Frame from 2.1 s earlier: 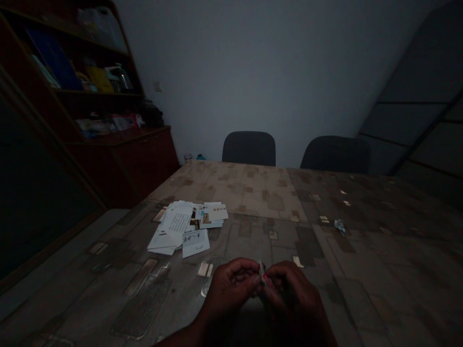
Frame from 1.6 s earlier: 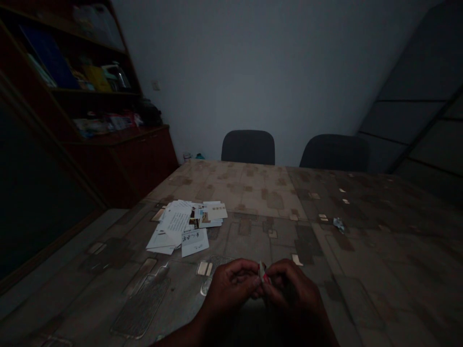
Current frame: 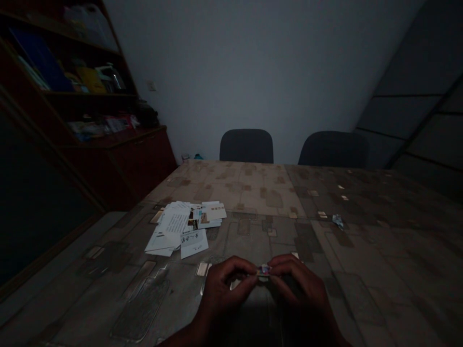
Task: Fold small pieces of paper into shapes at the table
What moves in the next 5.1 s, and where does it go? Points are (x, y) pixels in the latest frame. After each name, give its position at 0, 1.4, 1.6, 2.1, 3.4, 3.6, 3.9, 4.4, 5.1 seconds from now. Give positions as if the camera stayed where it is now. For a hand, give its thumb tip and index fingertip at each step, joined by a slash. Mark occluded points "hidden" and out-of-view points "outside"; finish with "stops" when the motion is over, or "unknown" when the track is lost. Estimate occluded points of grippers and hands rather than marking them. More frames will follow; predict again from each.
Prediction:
small folded printed paper: (264, 273) (264, 292) (264, 293) (265, 293) (265, 291) (261, 291) (260, 290) (262, 280) (264, 284)
left hand: (255, 276)/(255, 277) (248, 287)/(254, 292) (248, 289)/(253, 291) (251, 288)/(257, 292) (249, 291)/(249, 298) (249, 290)/(253, 297) (253, 282)/(254, 289) (255, 279)/(256, 289) (259, 288)/(256, 302)
right hand: (272, 275)/(270, 280) (277, 280)/(276, 288) (276, 290)/(275, 295) (278, 288)/(273, 292) (282, 290)/(275, 290) (268, 292)/(269, 296) (271, 283)/(264, 288) (272, 279)/(269, 285) (272, 277)/(272, 290)

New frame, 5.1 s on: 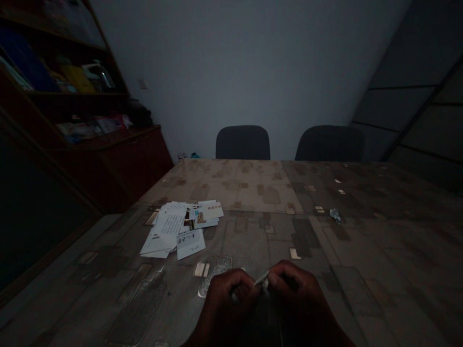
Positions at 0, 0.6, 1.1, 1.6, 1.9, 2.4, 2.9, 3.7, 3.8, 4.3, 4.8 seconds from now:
small folded printed paper: (262, 281) (260, 286) (261, 287) (262, 283) (263, 285) (263, 290) (261, 291) (263, 292) (264, 292) (261, 293) (260, 291)
left hand: (257, 286)/(254, 301) (257, 288)/(255, 303) (255, 287)/(254, 301) (254, 286)/(254, 298) (251, 288)/(250, 301) (252, 295)/(250, 304) (252, 302)/(259, 306) (254, 305)/(261, 309) (254, 306)/(261, 310) (246, 304)/(253, 303) (243, 300)/(254, 298)
right hand: (269, 274)/(270, 288) (267, 281)/(268, 294) (270, 278)/(267, 291) (265, 286)/(266, 290) (265, 284)/(269, 296) (271, 285)/(271, 291) (269, 284)/(270, 283) (275, 284)/(273, 278) (275, 284)/(272, 278) (273, 286)/(268, 279) (269, 292)/(269, 288)

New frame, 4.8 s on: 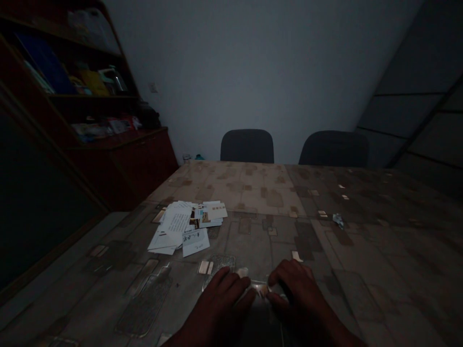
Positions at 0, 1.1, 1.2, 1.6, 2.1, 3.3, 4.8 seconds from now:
small folded printed paper: (261, 291) (258, 274) (259, 277) (259, 274) (265, 282) (259, 277) (263, 285)
left hand: (245, 299)/(256, 298) (257, 267)/(253, 272) (259, 268)/(255, 273) (260, 270)/(253, 273) (262, 275)/(262, 283) (262, 272)/(252, 276) (266, 281)/(258, 285)
right hand: (270, 293)/(270, 289) (272, 277)/(269, 280) (272, 277)/(268, 282) (267, 281)/(265, 277) (273, 274)/(266, 270) (271, 285)/(259, 288) (269, 282)/(269, 291)

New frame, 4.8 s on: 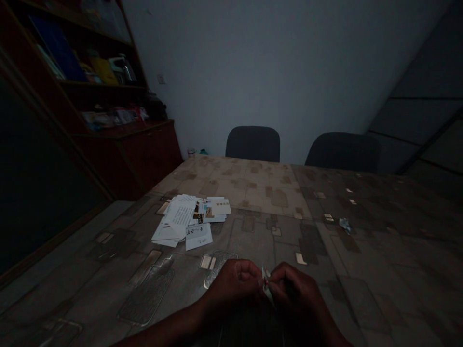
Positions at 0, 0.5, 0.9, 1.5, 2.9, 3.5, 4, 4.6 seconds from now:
right hand: (272, 282)/(272, 292) (273, 284)/(271, 286) (272, 284)/(273, 292) (269, 281)/(270, 289) (280, 281)/(277, 289) (281, 280)/(278, 289) (277, 282)/(278, 290) (277, 281)/(277, 288)

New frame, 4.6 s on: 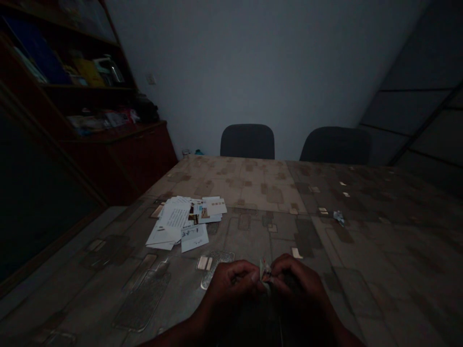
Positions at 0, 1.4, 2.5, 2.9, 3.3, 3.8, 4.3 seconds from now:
small folded printed paper: (265, 275) (261, 272) (262, 277) (261, 284) (262, 284) (263, 283) (259, 283)
left hand: (261, 272)/(264, 287) (261, 269)/(254, 282) (267, 276)/(256, 287) (251, 288)/(250, 305) (259, 298)/(257, 302) (257, 296)/(258, 301) (250, 287)/(256, 289)
right hand: (273, 277)/(273, 283) (271, 266)/(268, 280) (269, 272)/(268, 279) (268, 280)/(270, 285) (267, 279)/(268, 278) (270, 277)/(270, 283) (265, 284)/(262, 282)

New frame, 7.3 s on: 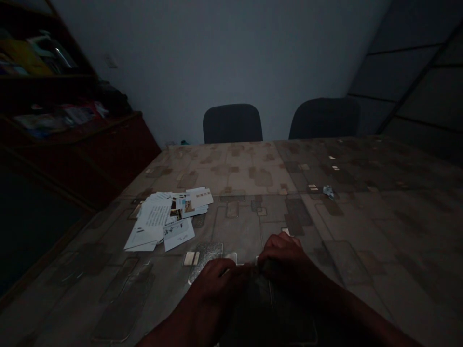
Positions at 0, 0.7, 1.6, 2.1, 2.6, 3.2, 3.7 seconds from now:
right hand: (264, 268)/(261, 271) (270, 273)/(266, 272) (263, 266)/(262, 269) (263, 266)/(262, 269) (263, 263)/(259, 261) (255, 268)/(258, 266) (256, 262)/(260, 266)

